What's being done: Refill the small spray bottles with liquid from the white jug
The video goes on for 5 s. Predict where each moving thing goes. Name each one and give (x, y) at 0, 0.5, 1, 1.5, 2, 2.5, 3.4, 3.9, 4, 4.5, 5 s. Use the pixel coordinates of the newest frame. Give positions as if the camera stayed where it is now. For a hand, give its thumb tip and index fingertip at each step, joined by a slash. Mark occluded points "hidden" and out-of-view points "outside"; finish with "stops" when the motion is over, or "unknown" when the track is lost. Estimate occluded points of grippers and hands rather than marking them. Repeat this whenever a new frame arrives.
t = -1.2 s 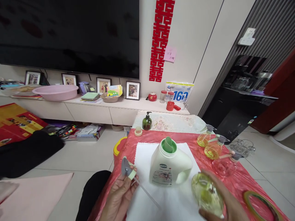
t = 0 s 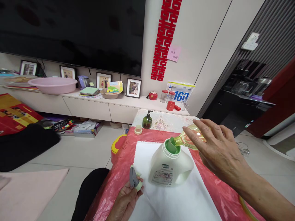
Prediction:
clear yellow spray bottle: (190, 139) (190, 138) (190, 138) (192, 136) (194, 134) (194, 133) (177, 214) (164, 213) (162, 213) (161, 217) (161, 220)
grey and green spray head: (135, 179) (135, 179) (135, 179) (134, 179) (134, 179) (133, 176) (117, 169) (135, 180) (137, 183) (142, 188) (143, 188)
left hand: (137, 188)/(137, 178) (137, 188)/(138, 178) (137, 188)/(138, 178) (137, 188)/(138, 179) (137, 187)/(137, 178) (137, 184)/(136, 172) (122, 174)/(120, 167) (141, 193)/(140, 179) (145, 196)/(144, 181) (148, 201)/(147, 187) (149, 202)/(150, 189)
right hand: (202, 140)/(187, 130) (199, 139)/(186, 131) (199, 138)/(185, 132) (197, 139)/(184, 132) (197, 138)/(184, 133) (197, 139)/(184, 135) outside/(174, 191) outside/(163, 189) outside/(161, 189) outside/(159, 190) outside/(159, 191)

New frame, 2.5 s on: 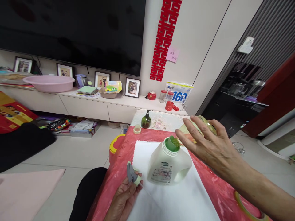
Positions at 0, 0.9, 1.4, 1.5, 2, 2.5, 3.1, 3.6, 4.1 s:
clear yellow spray bottle: (193, 131) (176, 210) (163, 210) (161, 210) (160, 214) (160, 216) (157, 217) (155, 218) outside
grey and green spray head: (132, 174) (117, 167) (135, 178) (137, 180) (141, 186) (142, 185) (141, 186) (143, 184) (144, 184)
left hand: (136, 182)/(136, 171) (122, 172)/(120, 165) (141, 190)/(140, 176) (145, 193)/(143, 179) (148, 198)/(146, 185) (149, 198)/(149, 187) (149, 203)/(149, 188) (148, 199)/(147, 185) (147, 199)/(141, 200)
right hand: (195, 137)/(183, 133) outside/(173, 188) outside/(162, 186) outside/(160, 186) outside/(158, 187) outside/(158, 189) outside/(155, 189) outside/(154, 190) outside/(150, 192)

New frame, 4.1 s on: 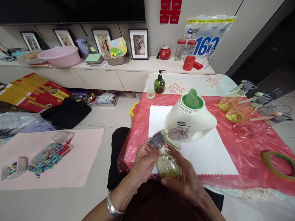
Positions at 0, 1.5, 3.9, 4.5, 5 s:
clear yellow spray bottle: (168, 166) (164, 169) (173, 87) stops
grey and green spray head: (158, 141) (157, 144) (173, 75) (178, 76) (178, 76)
left hand: (162, 151)/(157, 152) (164, 150)/(163, 143) (173, 75)/(171, 76) (171, 93)/(168, 88) (153, 132)/(150, 126)

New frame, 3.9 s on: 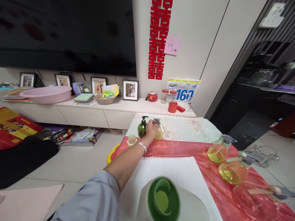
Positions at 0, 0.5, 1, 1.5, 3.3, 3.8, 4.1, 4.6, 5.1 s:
clear pink spray bottle: (251, 200) (251, 200) (251, 200) (254, 191) hidden hidden hidden outside (208, 189)
grey and pink spray head: (279, 193) (279, 193) (279, 193) (275, 185) hidden hidden outside outside outside
left hand: (157, 120)/(156, 121) (155, 142)/(152, 135) (124, 216)/(123, 197) outside/(123, 220) unknown

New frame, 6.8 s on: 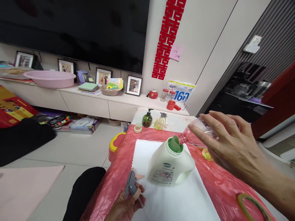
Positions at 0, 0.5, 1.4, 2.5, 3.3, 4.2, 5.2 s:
clear pink spray bottle: (197, 133) (198, 131) (219, 174) (161, 216) (158, 219) (153, 220) outside
grey and pink spray head: (132, 184) (132, 183) (116, 171) (134, 187) (134, 188) (135, 191) (141, 185)
left hand: (134, 195)/(137, 185) (135, 194)/(138, 184) (122, 177)/(123, 170) (141, 201)/(140, 187) (144, 199)/(142, 189) (144, 203)/(142, 194) (141, 199)/(142, 192)
right hand: (207, 135)/(193, 128) (207, 133)/(192, 129) (214, 183)/(210, 152) outside/(162, 192) outside/(159, 193) outside/(155, 195) outside/(154, 196)

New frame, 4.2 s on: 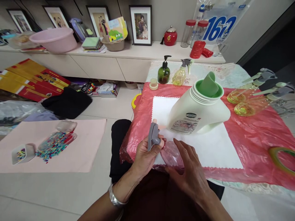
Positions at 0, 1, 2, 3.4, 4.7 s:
clear pink spray bottle: (172, 155) (170, 156) (168, 160) (167, 164) (166, 155)
grey and pink spray head: (154, 136) (160, 132) (158, 137) (154, 135) (155, 131)
right hand: (171, 163)/(175, 140) (168, 166)/(174, 140) (165, 169)/(172, 141) (162, 175)/(165, 142) (160, 166)/(169, 138)

